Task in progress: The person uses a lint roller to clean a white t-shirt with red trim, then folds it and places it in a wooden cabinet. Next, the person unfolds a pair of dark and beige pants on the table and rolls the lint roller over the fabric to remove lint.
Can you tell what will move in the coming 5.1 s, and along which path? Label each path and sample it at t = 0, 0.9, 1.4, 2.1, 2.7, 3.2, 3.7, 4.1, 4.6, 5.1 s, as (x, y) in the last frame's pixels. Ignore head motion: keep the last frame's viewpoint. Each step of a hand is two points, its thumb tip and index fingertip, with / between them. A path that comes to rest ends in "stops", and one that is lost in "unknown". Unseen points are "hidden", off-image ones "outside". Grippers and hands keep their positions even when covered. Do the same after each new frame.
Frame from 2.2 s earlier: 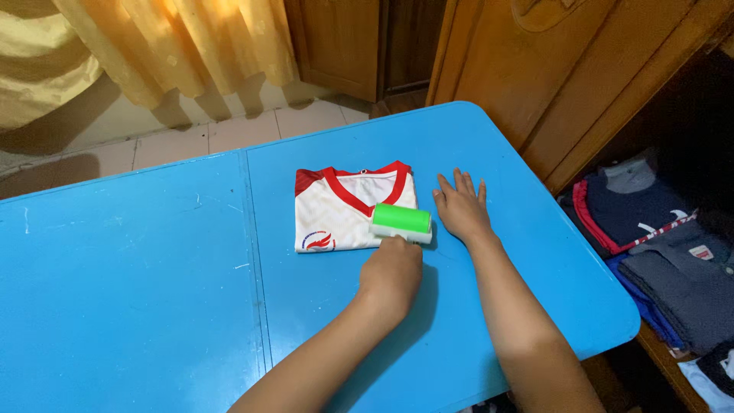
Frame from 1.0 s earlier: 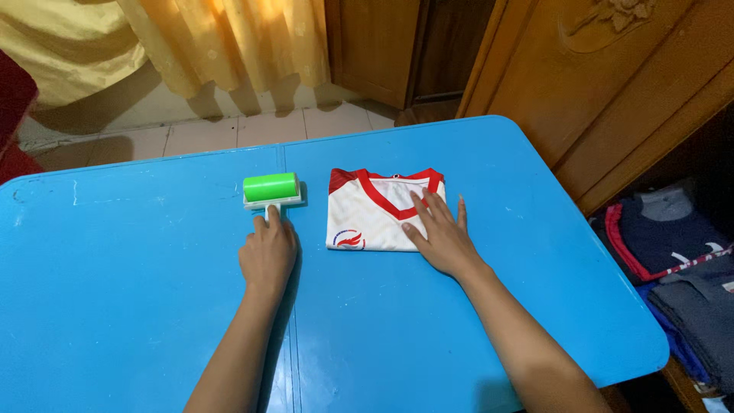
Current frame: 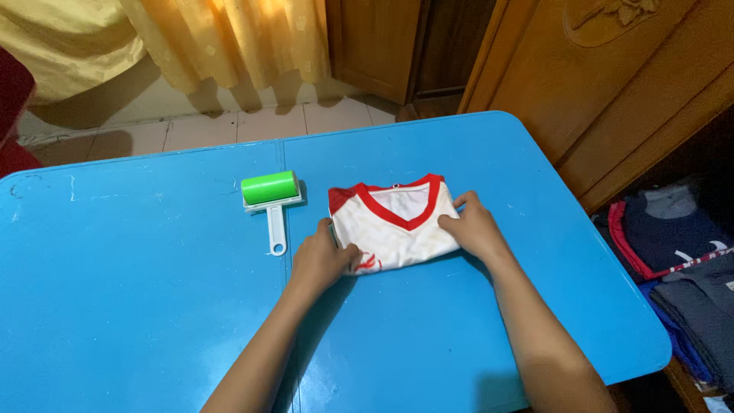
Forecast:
white t-shirt with red trim: (393, 226) (404, 231) (496, 222) (684, 204) (676, 183) (625, 178) (617, 187) (624, 200) stops
dark and beige pants: hidden hidden (710, 172) hidden hidden hidden hidden hidden outside outside
left hand: (352, 248)/(327, 224) (356, 223)/(344, 189) (453, 238)/(454, 195) (695, 234)/(681, 178) outside (722, 213)/(724, 187) (729, 215)/(732, 190) outside (703, 294)/(666, 285) (651, 271)/(635, 258)
right hand: (442, 220)/(458, 208) (442, 219)/(449, 212) (544, 202)/(548, 193) outside (723, 193)/(722, 182) outside outside outside outside outside

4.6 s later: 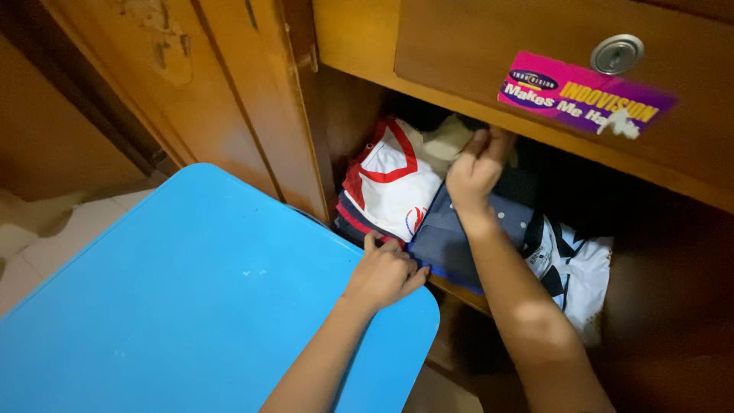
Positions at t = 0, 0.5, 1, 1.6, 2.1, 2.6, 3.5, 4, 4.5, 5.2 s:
dark and beige pants: (453, 143) (346, 286) (200, 371) outside outside outside outside outside outside outside
left hand: (427, 276)/(405, 281) (367, 309)/(356, 299) (194, 311)/(207, 282) outside outside outside outside outside outside outside/(51, 407)
right hand: (477, 137)/(488, 119) (353, 248)/(355, 255) (74, 387)/(26, 361) (164, 396)/(157, 337) (57, 398)/(25, 367) (218, 385)/(198, 314) (139, 329)/(141, 309) (147, 326)/(151, 308) outside outside

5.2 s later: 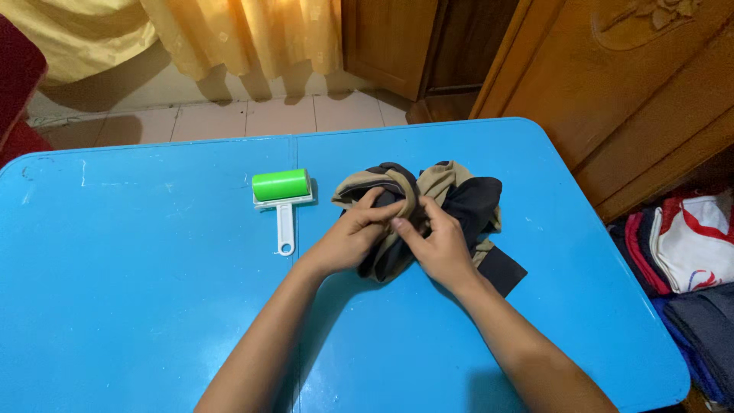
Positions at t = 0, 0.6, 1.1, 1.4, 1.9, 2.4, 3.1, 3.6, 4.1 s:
dark and beige pants: (422, 212) (414, 216) (420, 233) (434, 230) (437, 205) (449, 236) (430, 243) (463, 217) (436, 232)
left hand: (380, 227)/(405, 205) (357, 208)/(359, 156) (373, 230)/(406, 190) (385, 235)/(399, 183) (336, 193)/(350, 192) (401, 236)/(406, 220) (386, 152)/(390, 161) (403, 210)/(399, 190) (394, 140)/(397, 120)
right hand: (399, 220)/(404, 205) (438, 203)/(443, 223) (423, 211)/(435, 138) (450, 169)/(436, 150) (532, 135)/(520, 97) (528, 184)/(513, 162) (416, 211)/(414, 163) (523, 102)/(527, 95) (437, 185)/(452, 119)

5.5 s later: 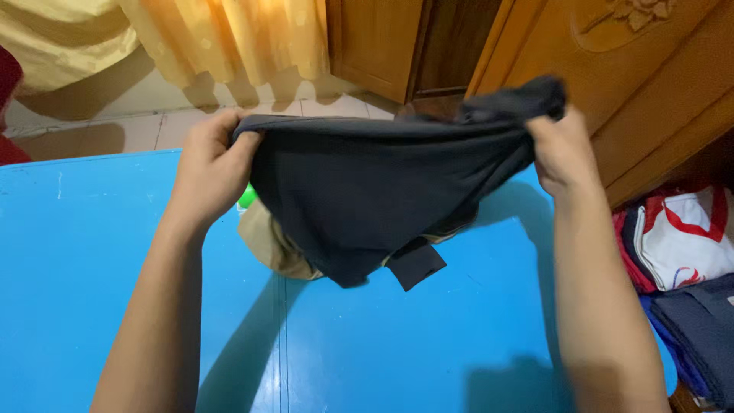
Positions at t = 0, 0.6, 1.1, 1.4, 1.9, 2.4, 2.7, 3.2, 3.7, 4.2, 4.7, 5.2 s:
green and white lint roller: (247, 197) (247, 197) (247, 197) (247, 197) (247, 197) (247, 197) (264, 189) (220, 194) (119, 238) stops
dark and beige pants: (373, 189) (377, 219) (363, 253) (340, 229) (298, 216) (364, 237) (356, 242) (347, 246) (347, 245) (362, 232) (362, 228) (349, 227)
left hand: (261, 124)/(271, 125) (266, 164)/(270, 187) (383, 241)/(376, 157) (324, 177)/(329, 175) (108, 174)/(114, 181) (278, 231)/(282, 219) (278, 195)/(264, 171) (227, 206)/(202, 185) (237, 226)/(216, 200) (274, 201)/(281, 193) (304, 236)/(303, 225) (259, 164)/(260, 165)
right hand: (515, 103)/(514, 96) (528, 101)/(520, 100) (396, 210)/(385, 202) (393, 222)/(388, 192) (488, 175)/(480, 162) (569, 99)/(566, 80) (434, 162)/(431, 139) (390, 202)/(363, 184) (400, 176)/(393, 149) (599, 118)/(628, 93) (575, 110)/(621, 98) (412, 141)/(409, 130)

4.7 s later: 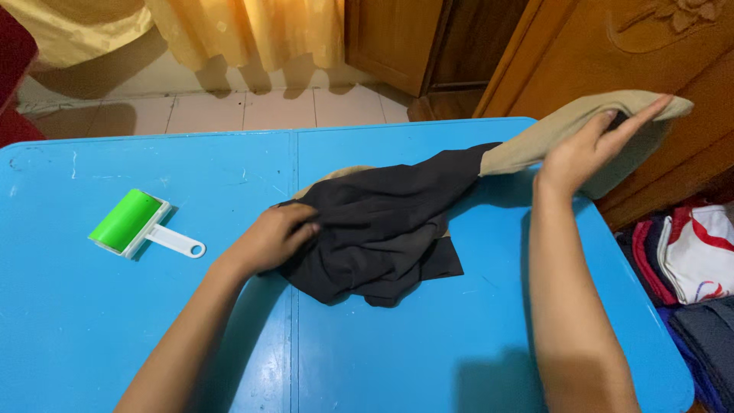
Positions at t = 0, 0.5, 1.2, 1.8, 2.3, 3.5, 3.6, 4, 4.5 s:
dark and beige pants: (378, 224) (363, 221) (355, 179) (364, 183) (365, 178) (374, 180) (375, 180) (367, 170) (387, 153)
left hand: (319, 229)/(318, 218) (275, 153)/(276, 153) (245, 111)/(234, 113) (338, 221)/(336, 202) (245, 157)/(244, 144) (339, 215)/(333, 189) (339, 218)/(336, 191) (316, 166)/(316, 154) (263, 189)/(259, 149)
right hand: (609, 112)/(660, 102) (432, 137)/(430, 125) (461, 129)/(485, 102) (434, 220)/(436, 188) (544, 219)/(554, 211) (518, 218)/(535, 202) (490, 212)/(503, 189) (402, 247)/(413, 196) (529, 122)/(516, 120)

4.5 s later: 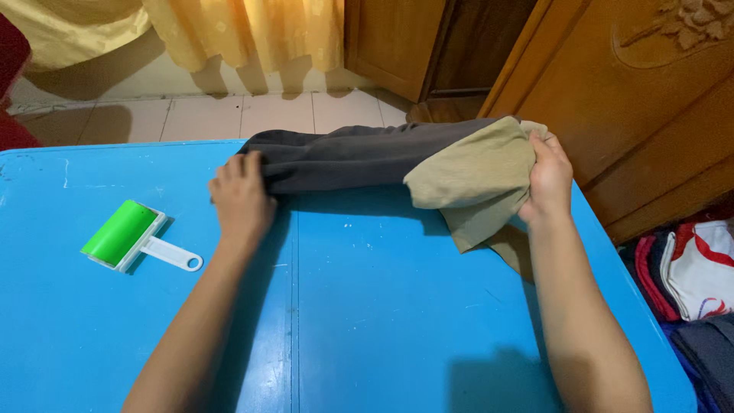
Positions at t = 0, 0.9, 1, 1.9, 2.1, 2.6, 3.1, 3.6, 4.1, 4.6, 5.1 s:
dark and beige pants: (390, 163) (362, 182) (361, 182) (359, 150) (358, 149) (356, 142) (358, 149) (360, 148) (342, 122) (355, 114) (371, 116)
left hand: (261, 197)/(257, 157) (274, 240)/(265, 204) (266, 224)/(264, 199) (240, 155)/(241, 141) (214, 143)/(214, 132) (201, 123)/(197, 109) (203, 118)/(206, 108) (215, 139)/(214, 118) (197, 93)/(197, 80) (208, 65)/(214, 58) (247, 129)/(254, 94)
right hand: (537, 132)/(524, 131) (440, 222)/(465, 158) (438, 241)/(452, 176) (445, 147)/(478, 133) (464, 148)/(490, 149) (503, 102)/(493, 111) (471, 150)/(503, 116) (421, 179)/(445, 166) (479, 112)/(476, 90) (493, 81)/(495, 90) (501, 82)/(509, 59)

